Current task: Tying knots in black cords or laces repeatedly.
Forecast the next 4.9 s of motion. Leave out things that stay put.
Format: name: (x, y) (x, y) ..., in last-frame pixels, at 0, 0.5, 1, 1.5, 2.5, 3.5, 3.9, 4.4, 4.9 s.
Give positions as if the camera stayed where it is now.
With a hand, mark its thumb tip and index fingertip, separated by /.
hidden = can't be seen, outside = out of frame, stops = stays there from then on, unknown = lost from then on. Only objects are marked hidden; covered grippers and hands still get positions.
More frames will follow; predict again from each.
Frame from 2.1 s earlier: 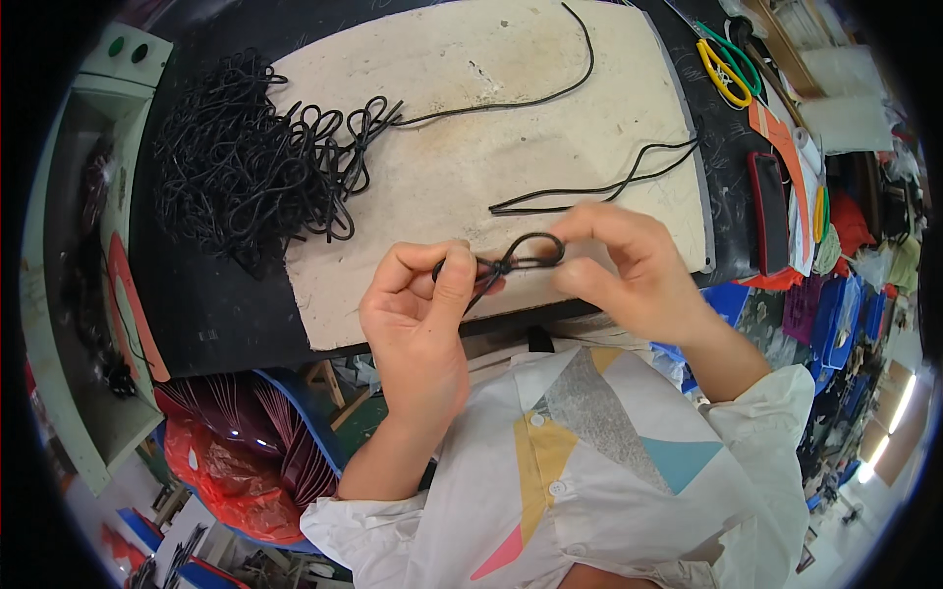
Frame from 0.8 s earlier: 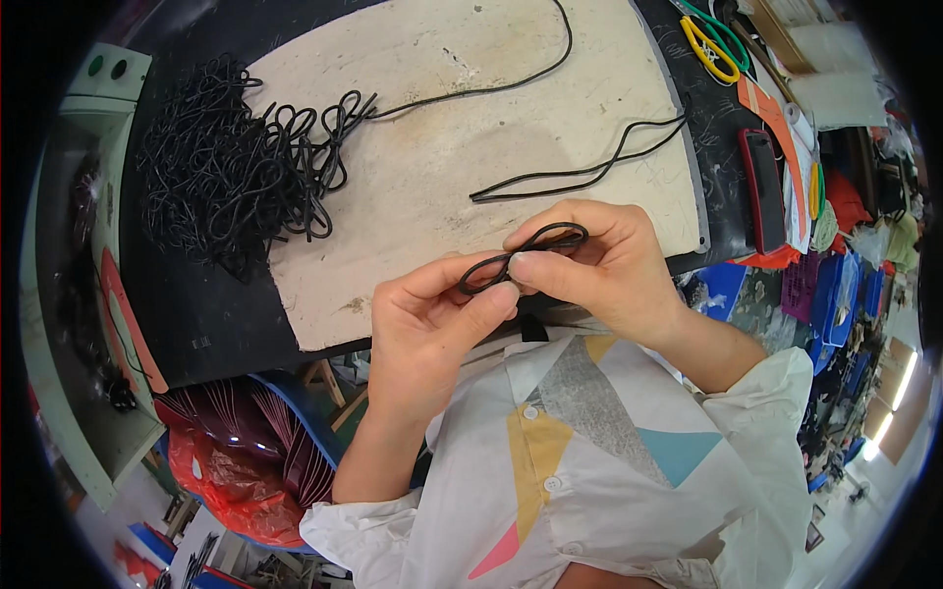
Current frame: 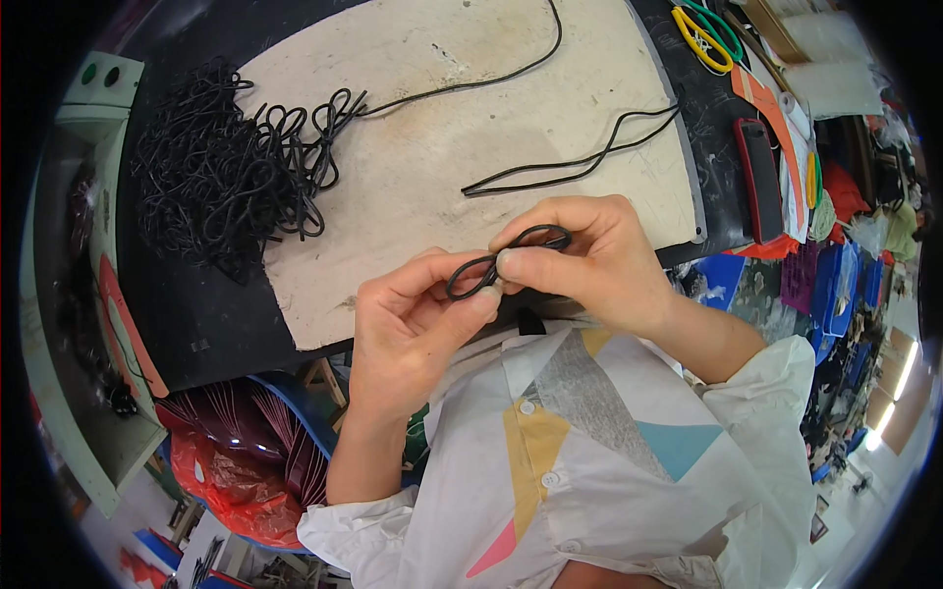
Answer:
black cord: (501, 261) (500, 262) (501, 269) (390, 191) hidden hidden hidden hidden hidden
black cord: (492, 81) (492, 81) (492, 81) (492, 81) (465, 182) (488, 203) (515, 275) (469, 199) (499, 258)
left hand: (488, 293)/(493, 260) (479, 273)/(486, 256) (477, 273)/(487, 255) (362, 214)/(370, 211) (442, 173)/(440, 139) (474, 239)/(460, 209) (536, 299)/(531, 284) (458, 223)/(464, 207) (489, 261)/(491, 239)
right hand: (511, 266)/(499, 252) (549, 200)/(530, 232) (533, 237)/(530, 252) (488, 160)/(486, 151) (487, 188)/(476, 156) (506, 208)/(519, 181) (479, 218)/(444, 168) (525, 258)/(506, 254) (515, 252)/(511, 247)

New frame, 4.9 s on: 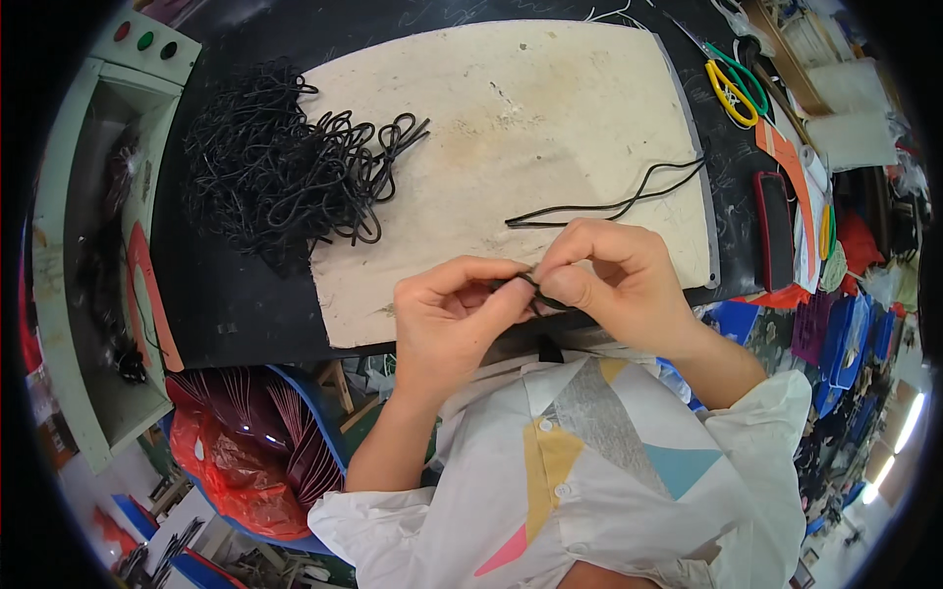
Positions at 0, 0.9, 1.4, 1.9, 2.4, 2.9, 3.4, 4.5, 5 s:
black cord: (532, 284) (539, 277) (543, 294) (540, 292) (535, 284) (534, 281) (521, 264) (538, 275) (532, 302)
left hand: (524, 286)/(526, 267) (517, 289)/(510, 270) (513, 289)/(528, 272) (524, 295)/(527, 278) (517, 285)/(519, 265) (512, 284)/(522, 267) (501, 259)/(507, 248) (515, 292)/(512, 251) (495, 270)/(519, 295)
right hand: (548, 280)/(545, 275) (573, 257)/(562, 245) (567, 280)/(546, 243) (564, 290)/(554, 271) (557, 274)/(557, 249) (554, 276)/(554, 258) (569, 273)/(565, 266) (554, 257)/(543, 269) (548, 274)/(541, 286)

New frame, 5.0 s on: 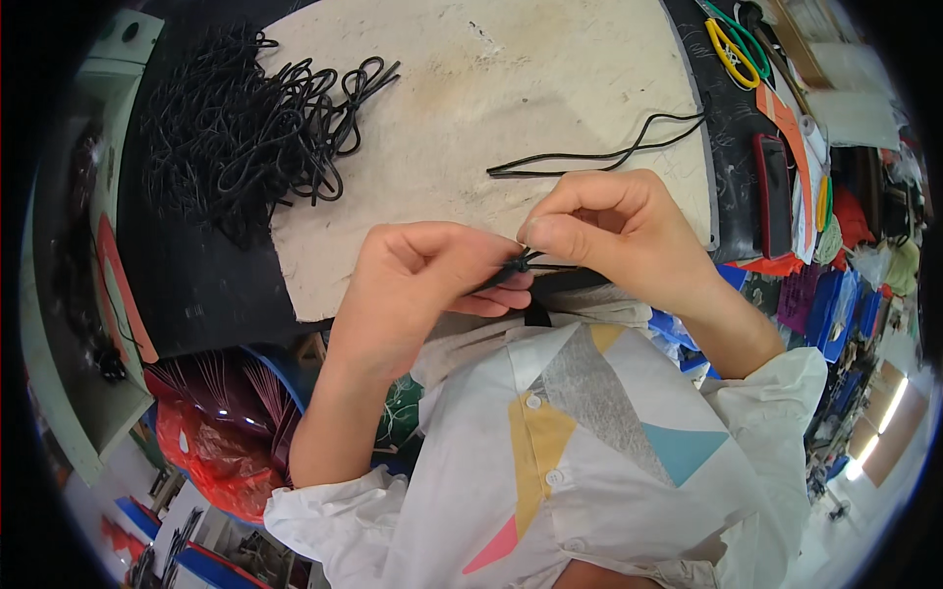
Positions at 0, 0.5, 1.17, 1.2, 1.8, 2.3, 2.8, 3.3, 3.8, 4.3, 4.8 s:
black cord: (522, 262) (526, 254) (508, 220) (511, 221) (513, 217) (519, 220) hidden hidden hidden hidden hidden
black cord: (623, 159) (623, 159) (623, 159) (623, 159) (623, 159) (623, 159) (606, 166) (563, 149) (535, 128) (491, 129) (520, 156)
black cord: (598, 156) (598, 156) (598, 156) (598, 156) (598, 156) (598, 156) (607, 153) (564, 135) (606, 148) stops
left hand: (478, 224)/(506, 254) (510, 274)/(516, 240) (483, 236)/(485, 214) (481, 234)/(485, 215) (469, 227)/(487, 215) (486, 242)/(489, 224) (291, 144)/(277, 106) (516, 168)/(514, 149) (501, 132)/(486, 92) (446, 152)/(442, 124) (512, 191)/(505, 156)
right hand: (542, 229)/(533, 243) (549, 220)/(544, 234) (540, 211)/(523, 209) (537, 217)/(522, 210) (535, 216)/(522, 208) (561, 206)/(549, 213) (630, 172)/(628, 162) (593, 159)/(600, 146) (553, 136)/(544, 125) (576, 127)/(572, 112) (554, 151)/(562, 118)

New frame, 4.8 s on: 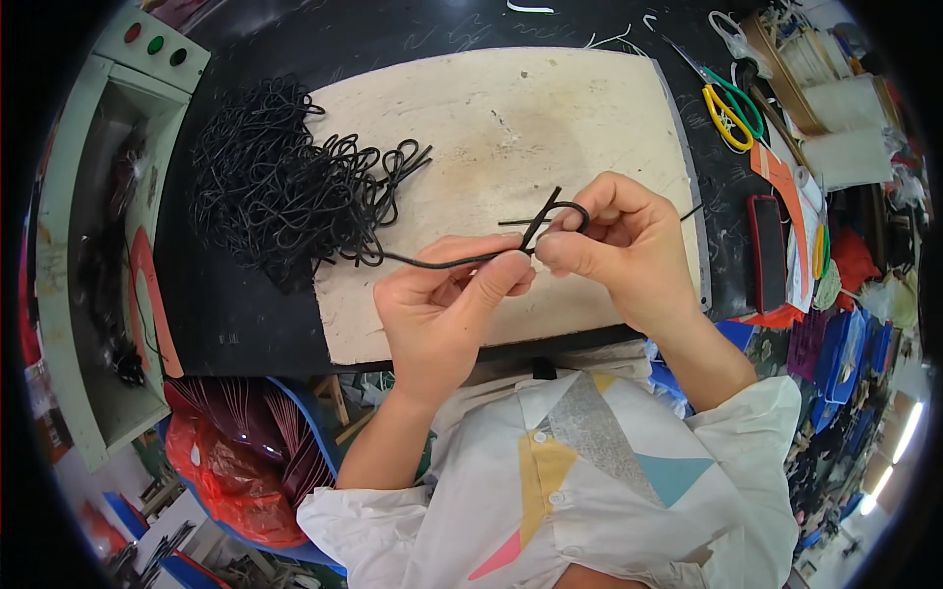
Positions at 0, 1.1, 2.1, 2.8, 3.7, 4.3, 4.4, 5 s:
black cord: (528, 244) (508, 270) (536, 318) (509, 287) (534, 308) stops
left hand: (520, 271)/(516, 244) (504, 280)/(505, 263) (516, 324)/(508, 298) (472, 283)/(479, 270) (506, 302)/(520, 288) (518, 304)/(520, 287) stops
right hand: (554, 241)/(561, 213) (543, 306)/(532, 297) (554, 318)/(542, 308) (556, 306)/(551, 293) (550, 289)/(542, 274) (552, 291)/(551, 281) (552, 297)/(550, 283) (554, 295)/(541, 277)

